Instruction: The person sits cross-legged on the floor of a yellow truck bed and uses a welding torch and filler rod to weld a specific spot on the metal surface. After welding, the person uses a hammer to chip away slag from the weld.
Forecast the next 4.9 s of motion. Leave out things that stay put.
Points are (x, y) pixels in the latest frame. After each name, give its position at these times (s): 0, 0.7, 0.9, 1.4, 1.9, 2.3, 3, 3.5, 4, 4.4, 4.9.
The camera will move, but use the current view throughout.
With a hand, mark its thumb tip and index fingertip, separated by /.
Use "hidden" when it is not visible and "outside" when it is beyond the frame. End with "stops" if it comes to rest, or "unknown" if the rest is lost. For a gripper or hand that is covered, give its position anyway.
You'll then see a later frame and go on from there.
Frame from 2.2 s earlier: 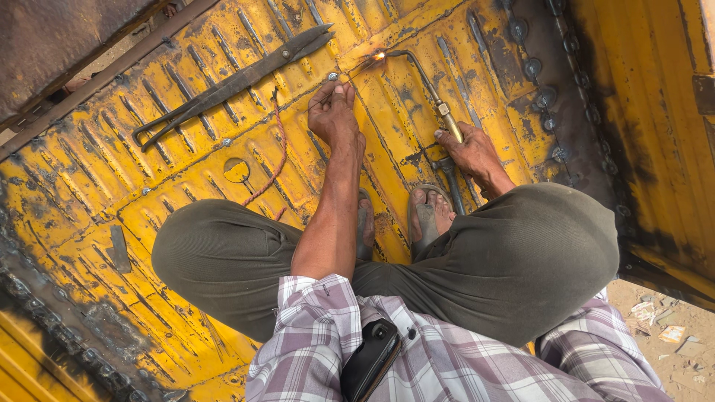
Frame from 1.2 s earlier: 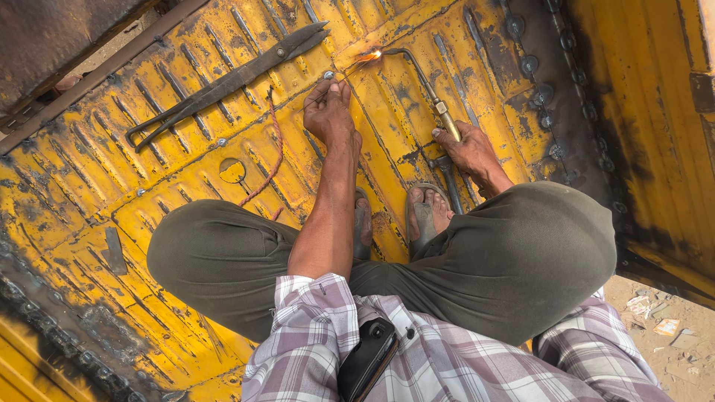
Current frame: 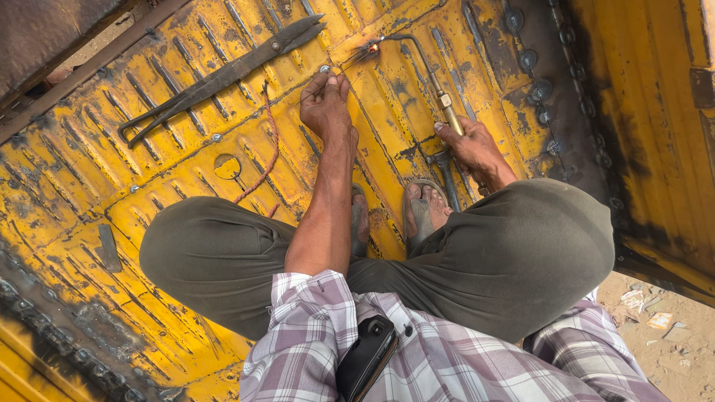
left hand: (333, 80)/(327, 76) (319, 81)/(310, 76) (318, 82)/(311, 78) (315, 82)/(311, 76) (318, 82)/(314, 76) (320, 80)/(315, 74) (322, 78)/(319, 74) stops

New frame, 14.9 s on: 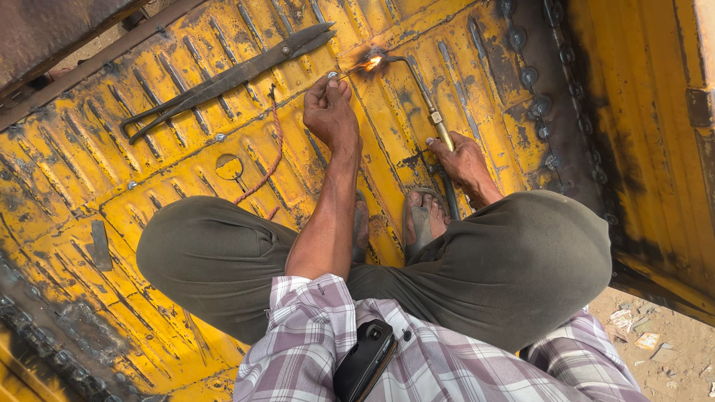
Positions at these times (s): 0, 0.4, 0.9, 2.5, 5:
gas welding torch with brass handle: (436, 117) (436, 117) (435, 118) (563, 150) hidden
short thin filler rod: (353, 69) (354, 70) (354, 70) hidden (388, 55)
long thin filler rod: hidden hidden hidden (130, 211) outside
left hand: (332, 83)/(329, 78) (332, 84)/(329, 79) (333, 83)/(330, 78) (437, 47)/(394, 26) (138, 351)/(122, 346)
right hand: (428, 142)/(433, 151) (430, 142)/(434, 152) (429, 141)/(435, 153) (531, 167)/(529, 174) unknown

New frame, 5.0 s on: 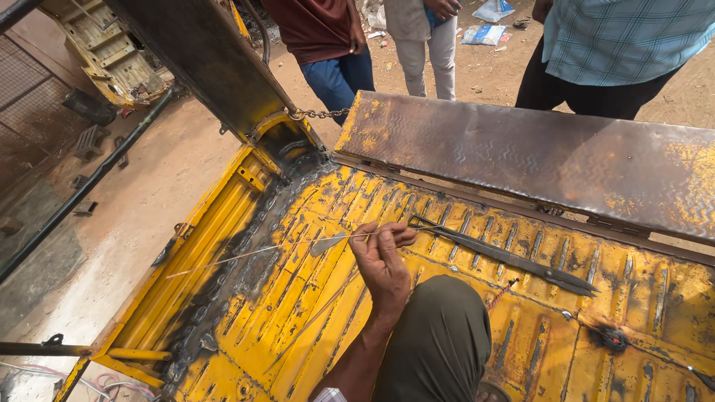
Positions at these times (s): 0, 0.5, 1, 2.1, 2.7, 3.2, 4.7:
gas welding torch with brass handle: hidden outside (630, 384) (594, 341) (595, 340) (592, 340) (623, 355)
long thin filler rod: (293, 243) (555, 287) (455, 224) (449, 202) (452, 202) (449, 202) (454, 207)
left hand: (390, 236)/(383, 228) (660, 331)/(655, 327) (547, 246)/(539, 243) (522, 228)/(516, 223) (524, 228)/(518, 223) (523, 229)/(518, 224) (529, 235)/(523, 231)

